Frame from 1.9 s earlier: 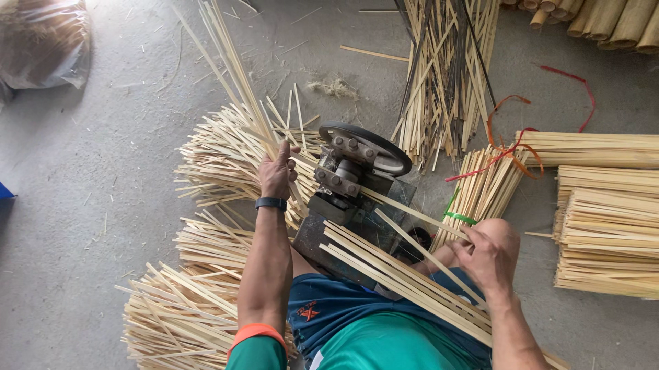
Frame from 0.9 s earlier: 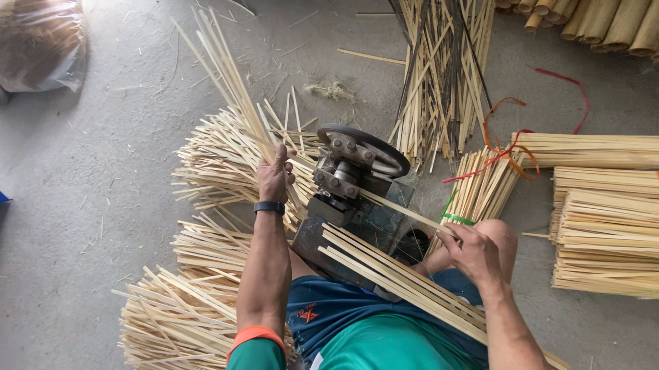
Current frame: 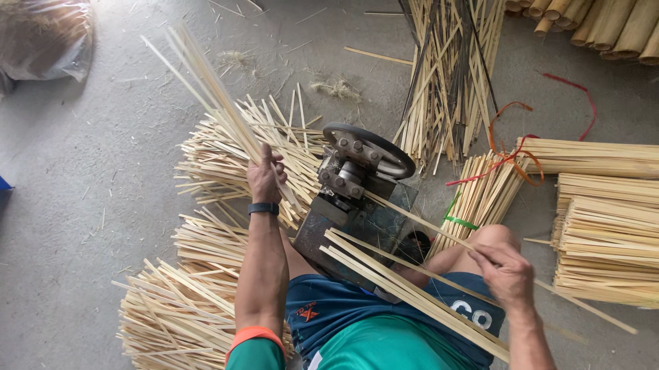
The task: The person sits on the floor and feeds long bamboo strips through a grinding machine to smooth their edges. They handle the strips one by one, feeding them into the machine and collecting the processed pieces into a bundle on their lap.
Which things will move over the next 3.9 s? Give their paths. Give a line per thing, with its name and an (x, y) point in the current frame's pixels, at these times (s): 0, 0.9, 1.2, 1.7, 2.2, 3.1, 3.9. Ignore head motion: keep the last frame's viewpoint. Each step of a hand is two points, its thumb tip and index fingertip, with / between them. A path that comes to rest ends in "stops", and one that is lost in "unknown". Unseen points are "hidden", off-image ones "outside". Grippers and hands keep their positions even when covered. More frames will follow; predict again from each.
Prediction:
handful of bamboo strips: (229, 115) (219, 109) (232, 113) (255, 104) (225, 116) (244, 107) (248, 106)
single bamboo strip: hidden hidden hidden hidden hidden (443, 297) (428, 224)
left hand: (264, 145)/(268, 151) (255, 140)/(260, 146) (266, 144)/(270, 150) (288, 146)/(292, 151) (257, 139)/(262, 147) (278, 141)/(280, 144) (292, 147)/(288, 147)
right hand: (473, 254)/(475, 248) (485, 272)/(484, 268) (452, 249)/(453, 240) (418, 294)/(420, 286) (486, 266)/(485, 259) (433, 293)/(430, 288) (445, 237)/(447, 231)

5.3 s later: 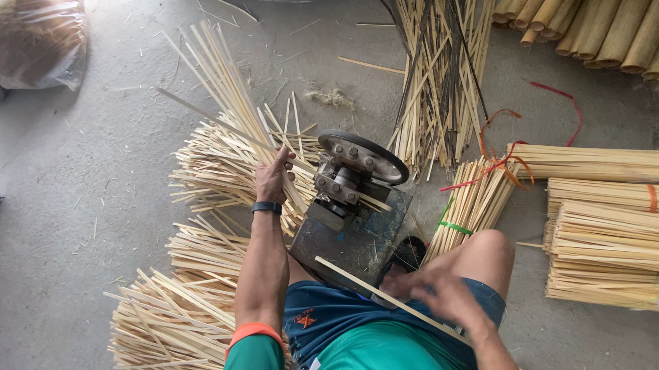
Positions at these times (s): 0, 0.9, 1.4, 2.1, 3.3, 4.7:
handful of bamboo strips: (242, 111) (245, 106) (239, 120) (182, 276) hidden hidden
large bundle of bamboo strips: (470, 206) (470, 206) (470, 206) (470, 206) (470, 206) (447, 236)
green plastic tie: (454, 227) (454, 227) (454, 227) (454, 227) (454, 227) (436, 264)
red plastic ribbon: (487, 172) (487, 172) (487, 172) (487, 172) (418, 201) outside
orange plastic ribbon: (492, 156) (492, 156) (492, 156) (492, 156) (400, 191) (498, 97)
single bamboo strip: (396, 302) (420, 227) (192, 129) hidden hidden hidden
left hand: (284, 148)/(283, 149) (290, 150)/(285, 148) (278, 154)/(279, 155) (220, 263)/(208, 287) (404, 247)/(395, 236) (443, 254)/(410, 225)
right hand: (418, 292)/(418, 282) (446, 239)/(448, 234) (421, 274)/(421, 268) (414, 274)/(414, 267) (420, 212)/(430, 202) (457, 262)/(458, 253)

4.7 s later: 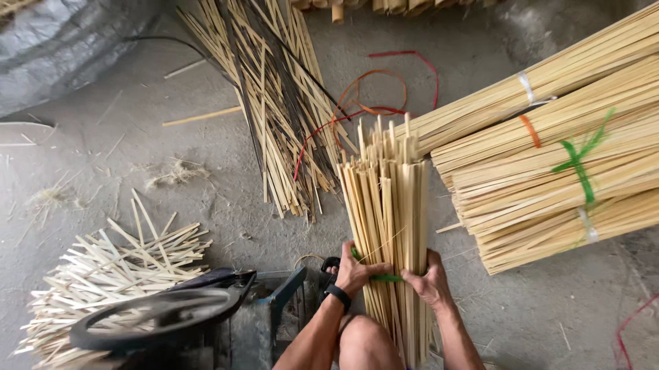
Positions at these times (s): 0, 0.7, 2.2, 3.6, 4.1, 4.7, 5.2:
large bundle of bamboo strips: (389, 247) (426, 198) (432, 209) (322, 328) (349, 339) (325, 361) outside
green plastic tie: (385, 277) hidden hidden (290, 323) (313, 334) (301, 349) (297, 362)
left hand: (387, 267)/(354, 242) (425, 230)/(382, 175) (439, 206)/(387, 188) (204, 348)/(214, 334) (265, 345)/(297, 325) (246, 364)/(268, 346) outside/(287, 347)
right hand: (403, 271)/(406, 260) (424, 238)/(435, 219) (441, 233)/(445, 244) (312, 275)/(328, 246) (308, 344)/(318, 294) (322, 349)/(332, 290) outside/(314, 317)

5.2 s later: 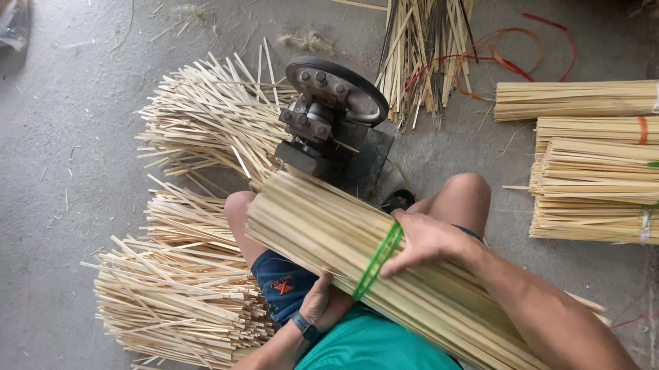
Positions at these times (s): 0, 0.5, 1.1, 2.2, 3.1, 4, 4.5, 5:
large bundle of bamboo strips: (407, 277) (408, 270) (411, 269) (412, 265) (415, 260) (414, 271) (424, 270) (420, 269)
green plastic tie: (379, 261) (389, 237) (404, 235) (387, 307) (523, 146) (507, 104) stops
left hand: (327, 271)/(351, 255) (347, 290)/(350, 292) (373, 235)/(369, 207) (377, 232)/(366, 205) (379, 234)/(367, 207) (298, 199)/(282, 175) (325, 216)/(281, 169) (319, 204)/(298, 192)
right hand: (385, 277)/(394, 228) (432, 235)/(437, 202) (461, 171)/(456, 185) (459, 268)/(430, 231) (596, 99)/(631, 57) (422, 257)/(415, 237) (427, 223)/(415, 225) (419, 225)/(415, 219)

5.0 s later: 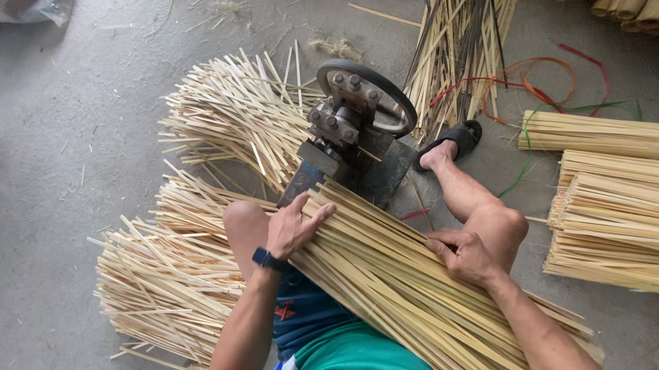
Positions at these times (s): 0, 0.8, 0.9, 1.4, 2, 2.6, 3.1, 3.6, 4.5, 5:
large bundle of bamboo strips: (422, 288) (430, 275) stops
handful of bamboo strips: hidden hidden hidden hidden hidden (246, 51) (243, 58) (222, 68) (242, 60) (244, 68)
single bamboo strip: hidden (513, 224) (503, 220) (363, 147) (226, 62) hidden hidden hidden hidden hidden
single bamboo strip: hidden hidden hidden hidden hidden (427, 176) (231, 60) hidden hidden hidden
left hand: (329, 210)/(308, 195) (283, 146)/(288, 143) (282, 130)/(287, 128) (279, 95)/(290, 94) (259, 86)/(270, 79) (277, 85)/(287, 93) (271, 83)/(287, 83) (247, 89)/(265, 88) (263, 83)/(280, 88) (264, 85)/(275, 92)
right hand: (427, 244)/(424, 237) (483, 211)/(483, 202) (469, 205)/(469, 195) (433, 202)/(437, 188) (432, 221)/(432, 214) (432, 185)/(434, 175) (439, 217)/(438, 211) (470, 200)/(473, 190) (474, 223)/(476, 215) (441, 193)/(449, 175)

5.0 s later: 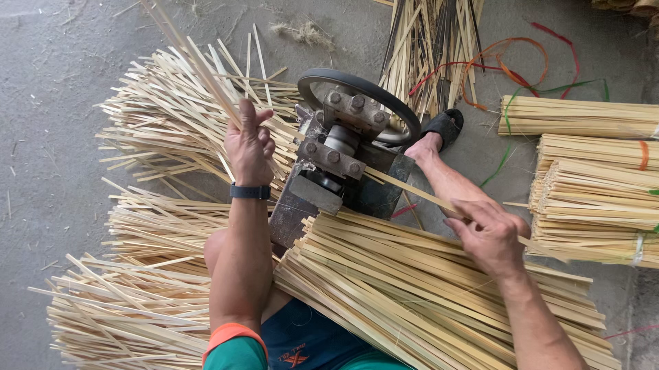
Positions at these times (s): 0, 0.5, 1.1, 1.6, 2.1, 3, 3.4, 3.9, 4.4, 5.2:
handful of bamboo strips: (211, 82) (213, 70) (206, 79) (218, 75) (195, 75) (221, 72) (198, 74) (220, 71) (198, 73) (216, 74)
left hand: (240, 104)/(251, 109) (246, 101)/(261, 103) (224, 104)/(246, 105) (254, 101)/(270, 115) (226, 99)/(242, 103) (252, 99)/(262, 112) (228, 99)/(244, 104) (253, 100)/(259, 110) (222, 98)/(239, 102) (247, 97)/(251, 103)
right hand: (448, 224)/(455, 203) (470, 250)/(467, 242) (495, 238)/(496, 230) (458, 254)/(457, 246) (488, 264)/(488, 255) (467, 246)/(471, 239) (496, 233)/(496, 224) (460, 239)/(462, 225) (505, 244)/(504, 237) (458, 256)/(455, 250)

